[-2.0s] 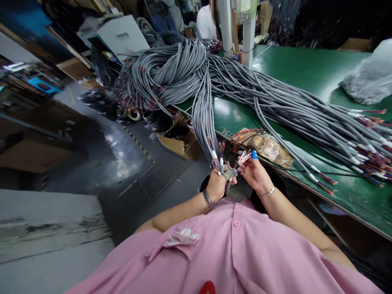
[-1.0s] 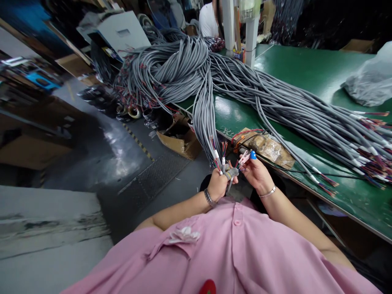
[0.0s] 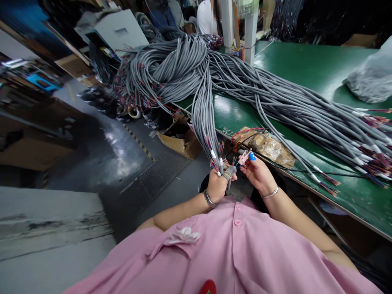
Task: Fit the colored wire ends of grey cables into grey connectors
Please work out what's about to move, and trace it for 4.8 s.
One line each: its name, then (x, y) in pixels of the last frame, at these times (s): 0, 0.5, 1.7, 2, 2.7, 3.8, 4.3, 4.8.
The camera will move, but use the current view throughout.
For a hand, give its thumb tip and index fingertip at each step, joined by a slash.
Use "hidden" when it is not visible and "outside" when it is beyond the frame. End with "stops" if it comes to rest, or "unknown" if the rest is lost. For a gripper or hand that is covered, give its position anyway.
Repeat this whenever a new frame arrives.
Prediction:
left hand: (235, 167)/(234, 174) (234, 171)/(232, 177) (237, 174)/(236, 180) (236, 178)/(235, 185) (230, 170)/(229, 176) (237, 170)/(235, 178) stops
right hand: (250, 154)/(244, 155) (253, 157)/(243, 167) (239, 173)/(239, 175) (232, 171)/(234, 175) (248, 162)/(243, 166) (257, 150)/(243, 157) (252, 151)/(244, 156) (257, 151)/(243, 156)

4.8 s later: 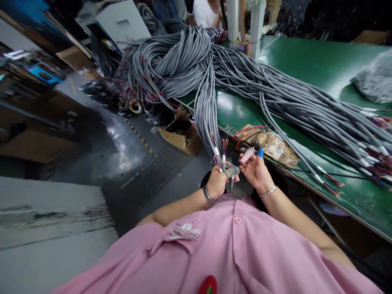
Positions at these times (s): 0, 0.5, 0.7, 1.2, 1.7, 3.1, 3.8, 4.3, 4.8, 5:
bunch of grey cables: (207, 119) (206, 119) (206, 119) (207, 120) (207, 121) (200, 139) (198, 142) (200, 134) (203, 129) (204, 129)
left hand: (239, 168)/(236, 175) (235, 164)/(233, 172) (237, 163)/(235, 173) (238, 164)/(234, 170) (240, 166)/(236, 172) (234, 191)/(238, 177) (228, 209)/(235, 193) (204, 173)/(208, 167) (232, 174)/(233, 178) (232, 176)/(231, 183)
right hand: (260, 150)/(246, 154) (252, 152)/(247, 155) (255, 152)/(249, 158) (253, 149)/(245, 152) (253, 149)/(246, 151) (235, 196)/(230, 189) (229, 218)/(218, 220) (237, 190)/(231, 185) (231, 191)/(229, 187) (237, 181)/(235, 178)

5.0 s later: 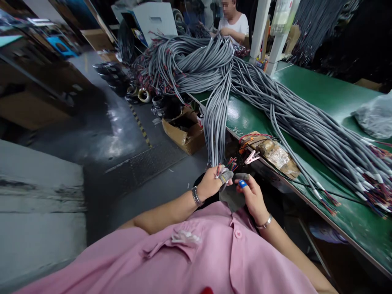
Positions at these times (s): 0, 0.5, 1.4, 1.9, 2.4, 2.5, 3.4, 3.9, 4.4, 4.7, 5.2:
left hand: (234, 176)/(231, 183) (234, 184)/(230, 190) (235, 174)/(234, 181) (234, 173)/(232, 179) (235, 173)/(231, 177) (237, 173)/(233, 176) (245, 171)/(238, 175) (242, 177)/(235, 183) (241, 179)/(235, 184) (240, 172)/(235, 178) (240, 174)/(235, 181)
right hand: (238, 183)/(235, 179) (234, 178)/(235, 177) (238, 174)/(237, 175) (238, 176)/(239, 178) (260, 167)/(247, 170) (261, 163)/(247, 166) (261, 153)/(248, 158) (256, 165)/(243, 171) (255, 168)/(256, 171) (263, 158)/(250, 164) (242, 172)/(243, 174)

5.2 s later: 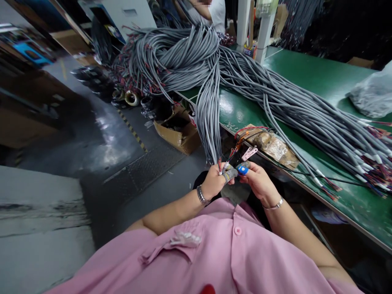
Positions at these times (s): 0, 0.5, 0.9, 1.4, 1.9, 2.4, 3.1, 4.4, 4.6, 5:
left hand: (238, 171)/(234, 179) (235, 169)/(233, 175) (237, 171)/(233, 177) (235, 166)/(232, 171) (242, 164)/(236, 170) (241, 167)/(236, 173) (240, 164)/(236, 170) (238, 161)/(236, 167) (239, 163)/(236, 170) (236, 171)/(235, 176)
right hand: (240, 169)/(241, 170) (239, 168)/(241, 171) (238, 167)/(239, 169) (259, 151)/(249, 157) (258, 147)/(249, 152) (262, 147)/(247, 154) (257, 147)/(248, 152) (256, 147)/(249, 150) (260, 147)/(248, 151) (246, 166)/(243, 169)

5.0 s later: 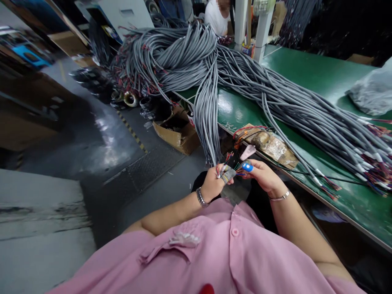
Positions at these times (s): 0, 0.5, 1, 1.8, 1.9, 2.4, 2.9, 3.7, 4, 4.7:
left hand: (235, 171)/(233, 177) (240, 181)/(235, 185) (241, 180)/(237, 184) (234, 170)/(233, 176) (236, 172)/(235, 179) (234, 169)/(233, 175) (234, 168)/(232, 174) (237, 172)/(235, 177) (237, 172)/(235, 177) (238, 166)/(235, 173)
right hand: (245, 166)/(242, 169) (238, 173)/(237, 174) (237, 171)/(237, 172) (238, 168)/(238, 170) (236, 168)/(237, 170) (238, 169)/(238, 171) (256, 157)/(247, 162) (237, 169)/(236, 171) (237, 169)/(237, 170) (258, 149)/(247, 154)

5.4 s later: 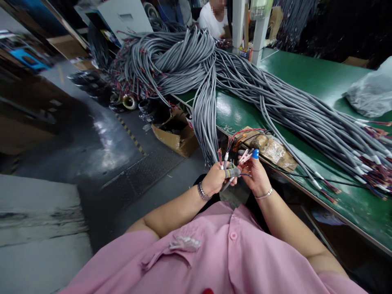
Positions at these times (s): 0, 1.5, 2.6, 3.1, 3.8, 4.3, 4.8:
left hand: (241, 171)/(236, 177) (234, 169)/(234, 174) (235, 166)/(230, 173) (239, 166)/(232, 172) (238, 177)/(233, 181) (234, 173)/(232, 178) (238, 183)/(235, 187)
right hand: (255, 151)/(243, 156) (254, 153)/(245, 155) (253, 152)/(245, 157) (252, 153)/(244, 154) (239, 169)/(238, 170) (238, 174)/(236, 168) (234, 173)/(235, 176)

